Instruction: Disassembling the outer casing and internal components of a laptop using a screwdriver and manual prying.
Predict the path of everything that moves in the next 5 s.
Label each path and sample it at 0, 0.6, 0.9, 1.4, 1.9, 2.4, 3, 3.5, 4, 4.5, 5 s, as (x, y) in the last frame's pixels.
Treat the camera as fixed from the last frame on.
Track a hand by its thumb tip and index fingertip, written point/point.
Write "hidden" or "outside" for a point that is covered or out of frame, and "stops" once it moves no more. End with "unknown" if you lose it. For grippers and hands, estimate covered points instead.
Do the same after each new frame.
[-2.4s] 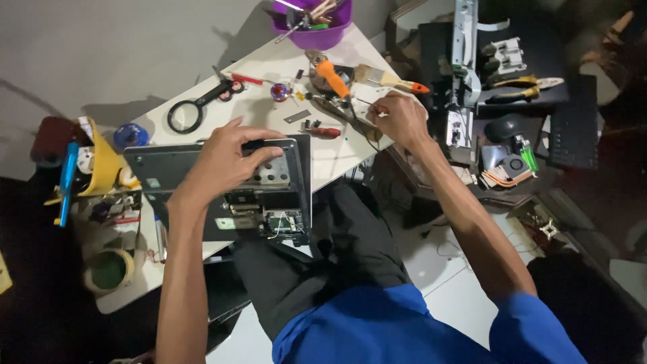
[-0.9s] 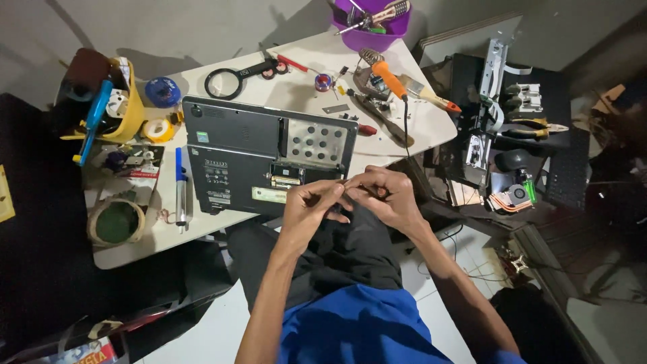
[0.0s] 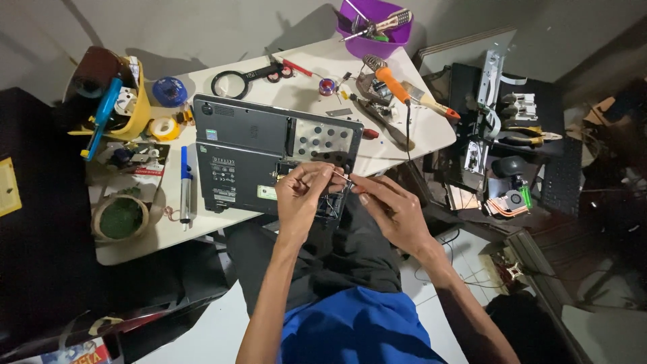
thin screwdriver with orange collar: (350, 181) (351, 185) (352, 183) (365, 182) (384, 174) (388, 158) (383, 154) (371, 141) (381, 115) (366, 119) (367, 112)
left hand: (329, 169)/(332, 167) (328, 171)/(331, 172) (332, 174)/(335, 174) (342, 176)/(345, 179) (348, 162)/(351, 160) (351, 154)/(356, 150) (353, 151)/(359, 149) (355, 138)/(361, 133) (248, 199)/(246, 195) (270, 224)/(274, 224) (273, 221)/(277, 224)
right hand: (363, 195)/(351, 176) (365, 195)/(352, 180) (368, 194)/(356, 181) (376, 198)/(370, 179) (390, 182)/(390, 172) (393, 158)/(396, 159) (389, 155)/(398, 150) (371, 145)/(372, 133) (361, 120)/(364, 106) (350, 128)/(351, 119) (353, 121)/(351, 115)

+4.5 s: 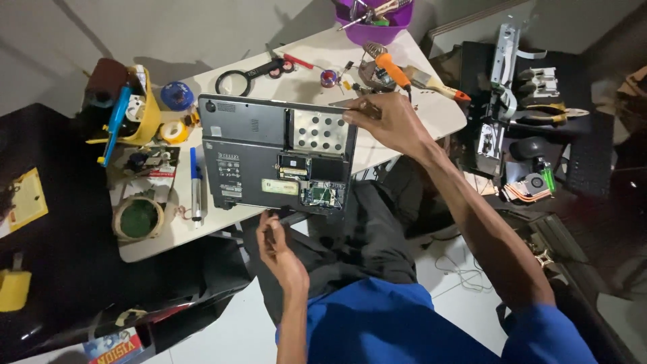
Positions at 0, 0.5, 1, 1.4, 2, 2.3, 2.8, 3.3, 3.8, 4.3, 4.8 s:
thin screwdriver with orange collar: (364, 109) (365, 102) (367, 105) (366, 120) (366, 124) (367, 123) (370, 121) (363, 118) stops
right hand: (348, 119)/(349, 110) (351, 112)/(349, 106) (349, 115)/(350, 109) (347, 130)/(349, 125) (344, 130)/(349, 134) (345, 128)/(351, 135) (349, 126)/(352, 132) (344, 126)/(355, 139) (345, 125)/(354, 139) (344, 129)/(347, 121) (345, 127)/(348, 120)

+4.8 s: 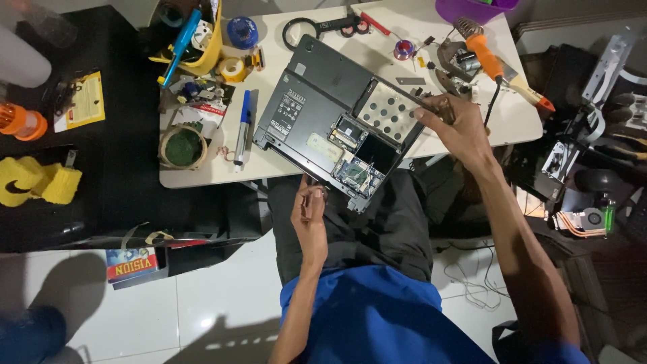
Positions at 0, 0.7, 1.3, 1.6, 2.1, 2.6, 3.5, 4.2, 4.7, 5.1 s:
dark grey laptop: (339, 121) (347, 120) (351, 124) (352, 124) (362, 129) (359, 130) (351, 125) (352, 121) (350, 114) (348, 112)
thin screwdriver with orange collar: (438, 108) (455, 106) (453, 114) (454, 114) (455, 140) (445, 139) (450, 132) (455, 118) (451, 105) (450, 107)
left hand: (317, 189)/(321, 188) (393, 137)/(397, 132) (349, 68)/(352, 68) (332, 75)/(333, 77) (420, 98)/(418, 92) (434, 79)/(430, 80) (254, 91)/(264, 126) (255, 102)/(269, 139) stops
right hand: (417, 111)/(421, 105) (437, 104)/(446, 127) (423, 121)/(431, 102) (424, 122)/(433, 103) (422, 131)/(448, 154) (422, 135)/(430, 120) (423, 129)/(442, 102) (427, 122)/(448, 90) (425, 112)/(442, 81) (419, 114)/(434, 80)

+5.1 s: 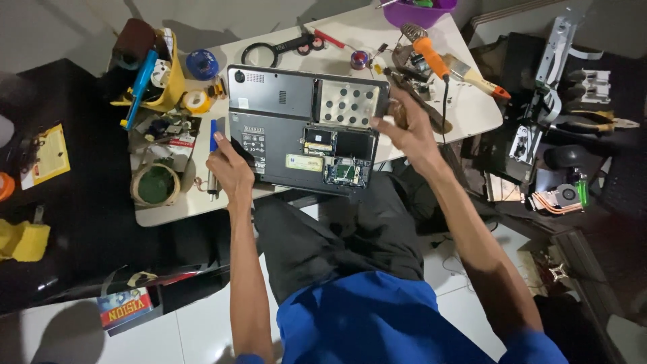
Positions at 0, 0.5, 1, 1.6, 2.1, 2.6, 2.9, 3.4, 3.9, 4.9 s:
thin screwdriver with orange collar: (398, 111) (375, 184) (378, 181) (389, 152) (393, 147) (394, 148) (395, 150) (397, 154) (398, 159) (389, 142)
left hand: (216, 135)/(238, 169) (215, 134)/(238, 167) (208, 145)/(237, 174) (237, 161)/(254, 180) (283, 204)/(261, 172) (279, 205)/(258, 170) (279, 205)/(255, 169) (277, 203)/(253, 175) (275, 202)/(252, 178) (272, 189)/(247, 168)
right hand: (370, 122)/(380, 88) (345, 193)/(362, 177) (350, 191)/(368, 183) (368, 169)/(384, 155) (376, 166)/(388, 151) (378, 170)/(387, 149) (379, 169)/(389, 148) (381, 171)/(389, 151) (380, 172)/(385, 148) (374, 160)/(381, 137)

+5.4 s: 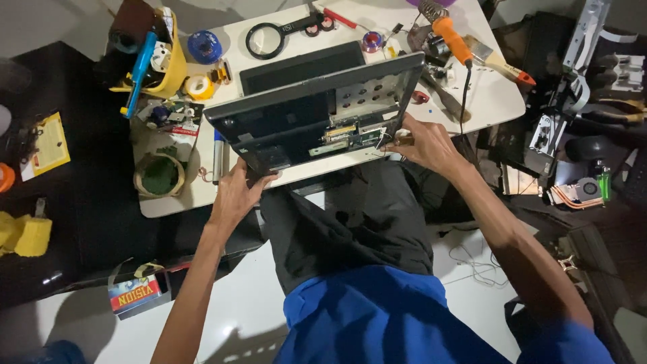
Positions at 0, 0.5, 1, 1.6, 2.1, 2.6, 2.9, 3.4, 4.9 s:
dark grey laptop: (315, 113) (316, 115) (315, 106) (296, 58) (307, 6) (344, 6) (356, 23) (346, 59) (362, 103)
thin screwdriver with orange collar: (403, 138) (401, 135) (406, 131) (429, 89) hidden hidden hidden hidden hidden
left hand: (275, 176)/(254, 165) (274, 174)/(255, 163) (275, 175)/(258, 161) (255, 161)/(236, 133) (238, 124)/(221, 96) (302, 148)/(241, 78) (317, 169)/(265, 96) (315, 198)/(271, 135) (322, 206)/(312, 187)
right hand: (387, 150)/(391, 127) (387, 148)/(389, 120) (390, 146)/(391, 119) (401, 116)/(412, 97) (436, 73)/(436, 61) (455, 94)/(447, 34) (432, 112)/(453, 111) (399, 146)/(425, 146) (378, 161)/(397, 159)

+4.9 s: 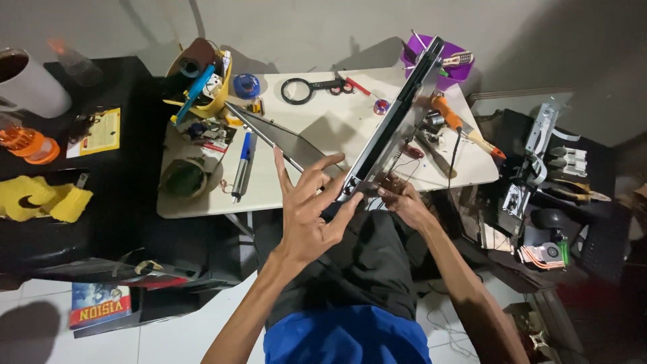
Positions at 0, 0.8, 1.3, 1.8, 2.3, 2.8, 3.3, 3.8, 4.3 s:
dark grey laptop: (379, 136) (384, 130) (385, 124) (369, 117) (375, 137) stops
thin screwdriver with orange collar: hidden hidden (396, 160) (393, 161) (391, 168) (388, 171) (390, 169) (391, 172) (380, 185)
left hand: (359, 189)/(355, 174) (374, 194)/(358, 143) (364, 183)/(354, 146) (344, 174)/(330, 149) (348, 192)/(340, 171) (347, 193)/(338, 170) (357, 201)/(344, 168) (356, 198)/(347, 161) (340, 185)/(340, 150)
right hand: (378, 192)/(393, 192) (408, 194)/(407, 198) (381, 193)/(396, 194) (378, 193)/(379, 185) (371, 198)/(372, 190) (368, 203)/(368, 198) (365, 202)/(369, 200) (362, 202)/(373, 203) (357, 207)/(369, 217)

